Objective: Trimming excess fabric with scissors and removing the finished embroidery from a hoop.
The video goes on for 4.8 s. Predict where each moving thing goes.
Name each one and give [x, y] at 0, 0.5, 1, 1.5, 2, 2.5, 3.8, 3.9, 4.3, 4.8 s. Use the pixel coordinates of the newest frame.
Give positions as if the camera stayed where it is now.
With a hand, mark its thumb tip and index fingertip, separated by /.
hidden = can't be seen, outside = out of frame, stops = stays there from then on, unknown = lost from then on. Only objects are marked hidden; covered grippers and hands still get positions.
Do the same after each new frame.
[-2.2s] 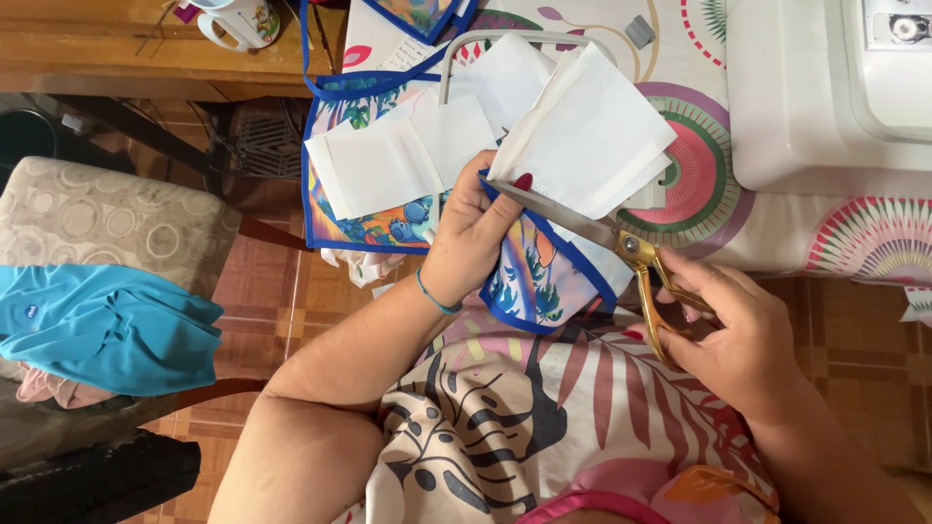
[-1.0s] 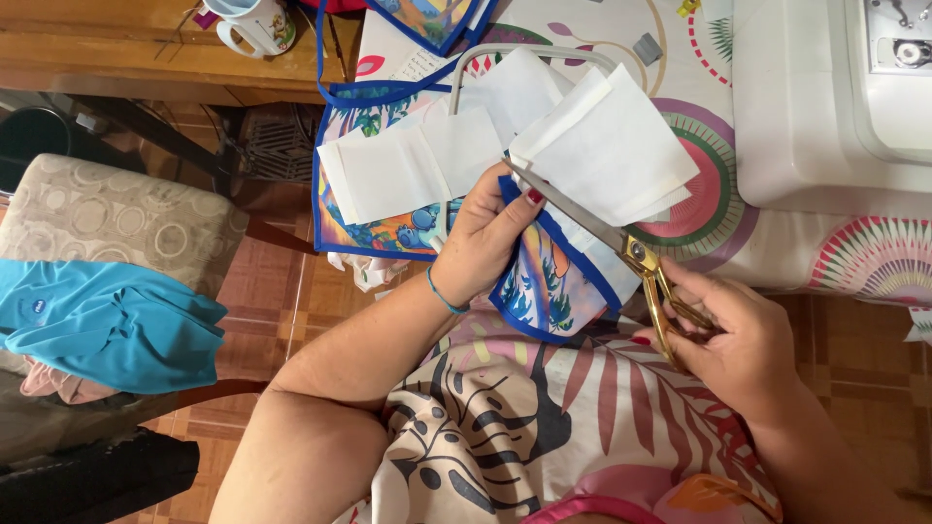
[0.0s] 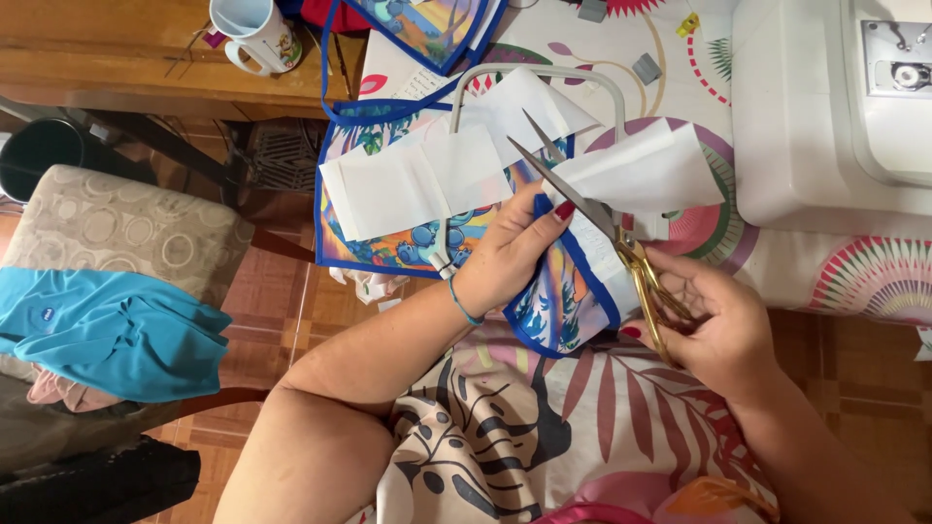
gold-handled scissors: [620, 242] [626, 210] [618, 149] [593, 164] [633, 133] [610, 255] [600, 156] [632, 149] [581, 172] [554, 167]
printed fabric piece with blue trim and white back: [565, 291] [563, 270] [552, 306] [563, 299] [546, 304] [506, 306] [516, 286] [483, 273] [470, 265] [481, 249]
large folded white stabilizer piece: [641, 169] [597, 130] stops
small white stabilizer strip: hidden hidden [601, 225] [592, 233] [611, 216] [567, 187] [593, 224] [595, 227] [595, 227] hidden
left hand: [562, 211]/[583, 189] [574, 190]/[576, 190] [595, 257]/[578, 262] [534, 247]/[595, 228] [564, 273]/[577, 249] [527, 231]/[537, 211] [519, 253]/[540, 210] [473, 251]/[492, 218] [479, 234]/[496, 210] [494, 182]/[510, 150]
right hand: [629, 335]/[647, 253] [636, 289]/[640, 223] [615, 244]/[635, 164] [583, 248]/[614, 179] [609, 234]/[648, 158] [625, 343]/[636, 249] [604, 236]/[622, 157] [628, 200]/[649, 148] [611, 229]/[603, 183] outside

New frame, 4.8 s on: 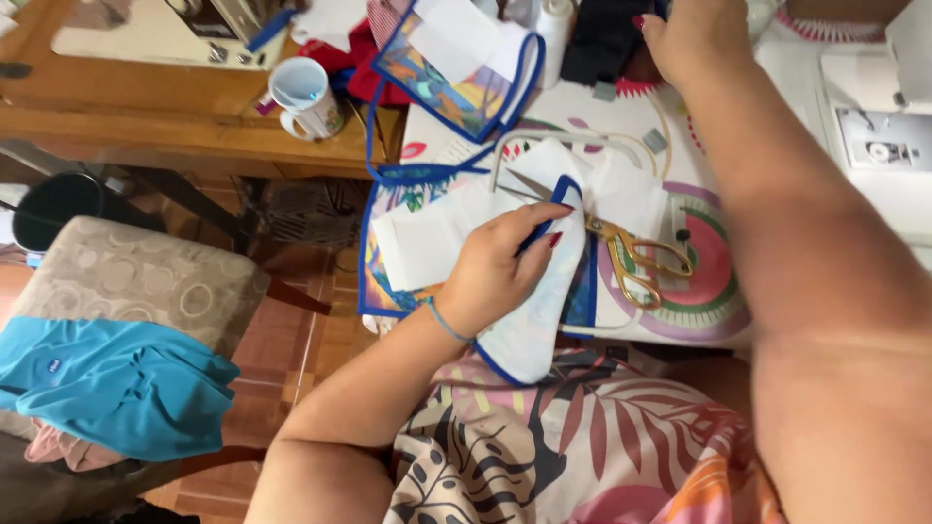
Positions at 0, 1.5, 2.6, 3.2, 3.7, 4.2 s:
black smartphone: hidden [680, 279] [607, 189] [569, 201] [624, 18] [606, 47]
left hand: [546, 238]/[562, 210] [691, 356]/[633, 212] [564, 230]/[565, 168] [528, 196]/[539, 154] [576, 248]/[589, 209] [537, 245]/[536, 229]
right hand: [646, 14]/outside [738, 284]/[710, 272] [599, 249]/[608, 207] [605, 191]/[589, 201] outside [656, 16]/[654, 3]

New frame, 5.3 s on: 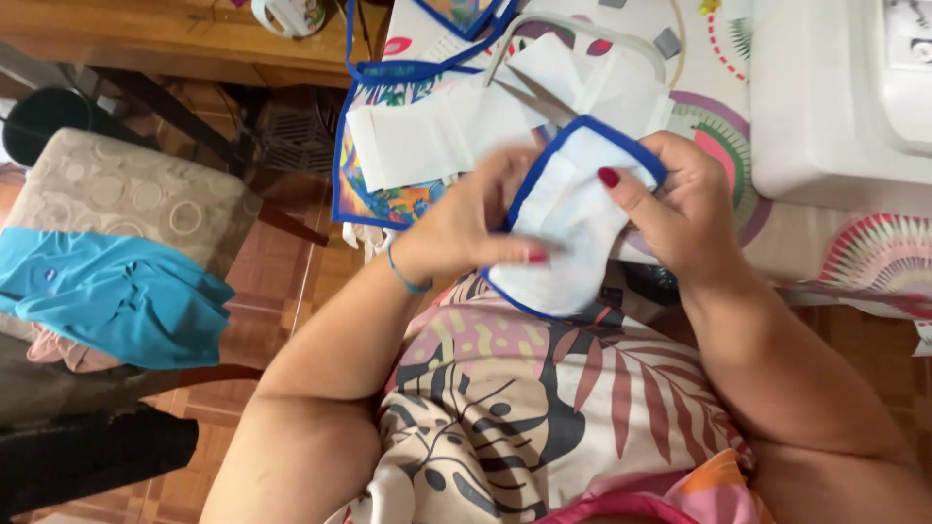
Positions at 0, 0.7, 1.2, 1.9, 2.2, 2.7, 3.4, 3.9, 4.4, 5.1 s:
gold-handled scissors: [561, 111] [561, 111] [561, 111] [561, 111] [561, 111] [606, 149] [653, 139] [653, 195] [654, 191] [645, 179]
printed fabric piece with blue trim and white back: [571, 218] [529, 277] [543, 262] [514, 214] [493, 201] [504, 149] [510, 115] [473, 84] [474, 92] [508, 112]
left hand: [554, 257]/[552, 153] [532, 255]/[543, 243] [473, 295]/[500, 262] [549, 230]/[552, 206] [511, 189]/[512, 179] [520, 126]/[526, 113] [512, 98]/[511, 75] [482, 77]/[486, 100] [483, 90]/[493, 96] [522, 127]/[503, 166]
right hand: [607, 168]/[618, 163] [586, 247]/[582, 229] [574, 216]/[571, 197] [546, 227]/[547, 220] [628, 197]/[628, 170] [656, 221]/[655, 165] [709, 191]/[700, 183] [678, 253]/[699, 215] [685, 247]/[694, 209] [673, 239]/[687, 202]

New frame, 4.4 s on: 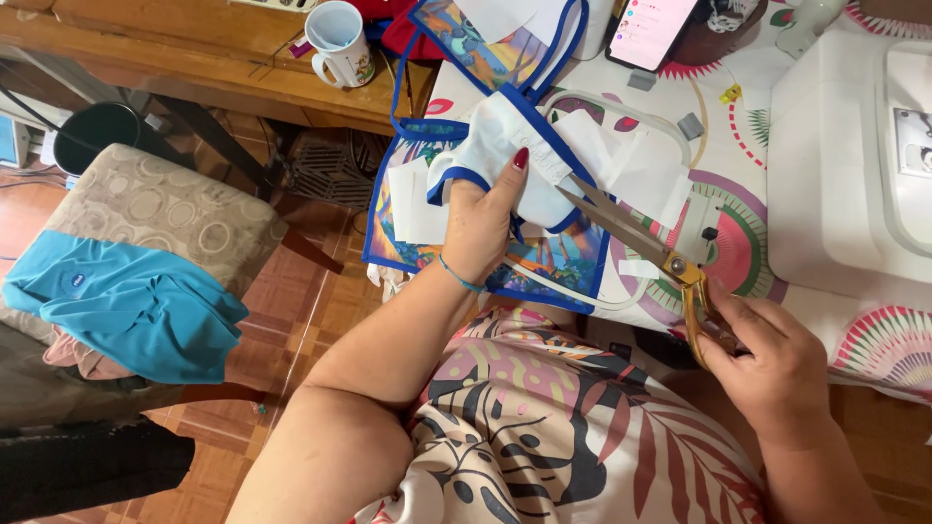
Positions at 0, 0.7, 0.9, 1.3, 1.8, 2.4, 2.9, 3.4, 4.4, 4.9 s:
printed fabric piece with blue trim and white back: [513, 157] [541, 176] [543, 181] [544, 185] [545, 189] [545, 188] [541, 188] [541, 193] [533, 191] [533, 189]
left hand: [522, 157]/[528, 161] [553, 191]/[531, 225] [556, 196]/[530, 228] [556, 200]/[573, 194] [560, 205]/[548, 233] [564, 208]/[520, 235] [547, 195]/[566, 180] [543, 173]/[500, 228] [549, 180]/[556, 184] [545, 177]/[554, 186]

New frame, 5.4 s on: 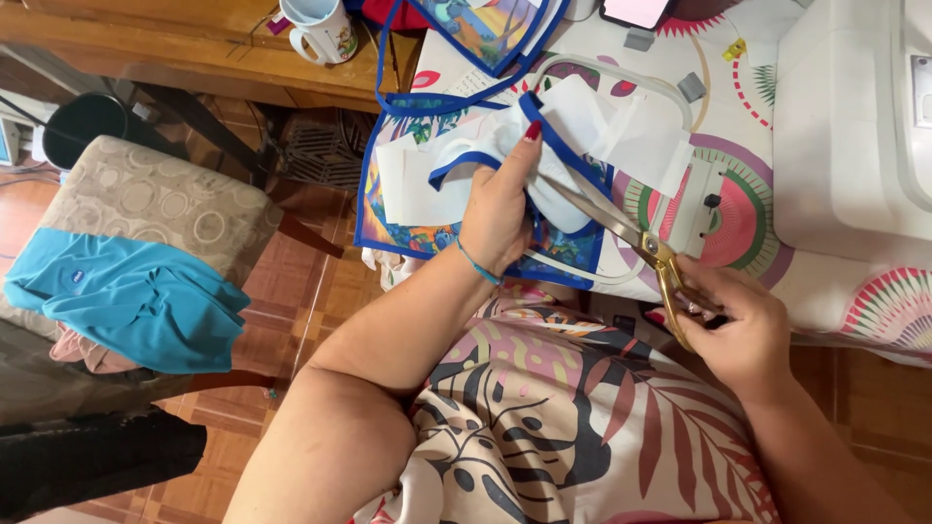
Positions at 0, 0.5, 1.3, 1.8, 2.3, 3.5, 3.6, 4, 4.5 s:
gold-handled scissors: [651, 246] [652, 281] [657, 262] [667, 255] [671, 242] [657, 230] [658, 231] [654, 220] [663, 190]
printed fabric piece with blue trim and white back: [524, 160] [529, 171] [522, 169] [521, 169] [534, 186] [558, 196] [557, 196] [561, 189] [579, 154]
left hand: [534, 132]/[548, 156] [547, 163]/[558, 171] [546, 174]/[557, 165] [538, 162]/[547, 154] [550, 186]/[548, 192] [576, 198]/[512, 236] [576, 195]/[517, 234] [589, 191]/[525, 225] [608, 155]/[544, 184]
right hand: [678, 307]/[682, 261] [711, 358]/[670, 306] [678, 329]/[686, 276] [667, 313]/[702, 269] [685, 290]/[711, 254] [676, 291]/[694, 251] [681, 292]/[694, 252] [668, 285]/[689, 241] [673, 252]/[694, 209]

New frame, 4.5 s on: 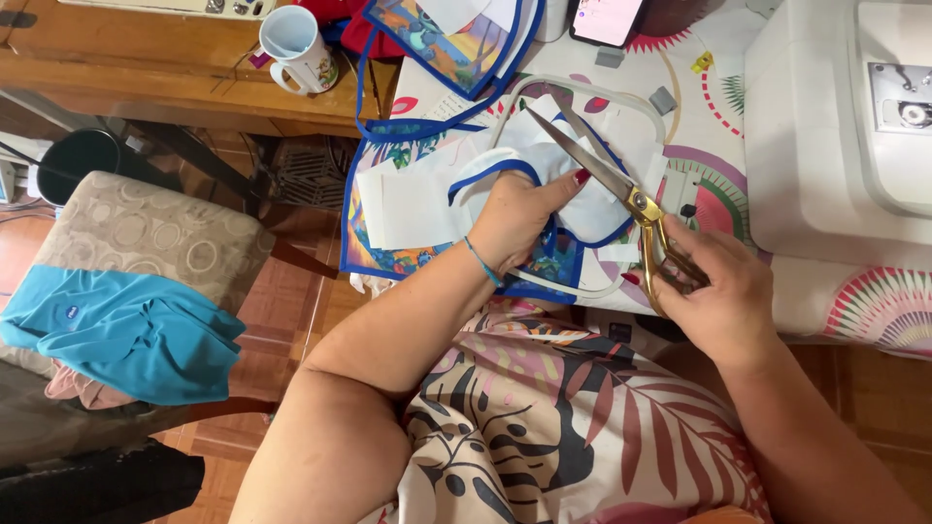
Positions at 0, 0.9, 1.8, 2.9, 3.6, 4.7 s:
gold-handled scissors: [639, 202] [675, 212] [622, 216] [624, 243] [651, 230] [754, 175]
printed fabric piece with blue trim and white back: [553, 172] [554, 185] [522, 215] [522, 248] [544, 218] [528, 152]
left hand: [582, 172]/[521, 203] [572, 179]/[505, 209] [525, 217]/[477, 234] [490, 222]/[527, 229] [564, 201]/[571, 192] [557, 196]/[570, 133]
right hand: [654, 262]/[670, 220] [695, 261]/[671, 249] [636, 284]/[658, 210] [658, 300]/[657, 239] [671, 296]/[680, 234] [706, 271]/[745, 183]

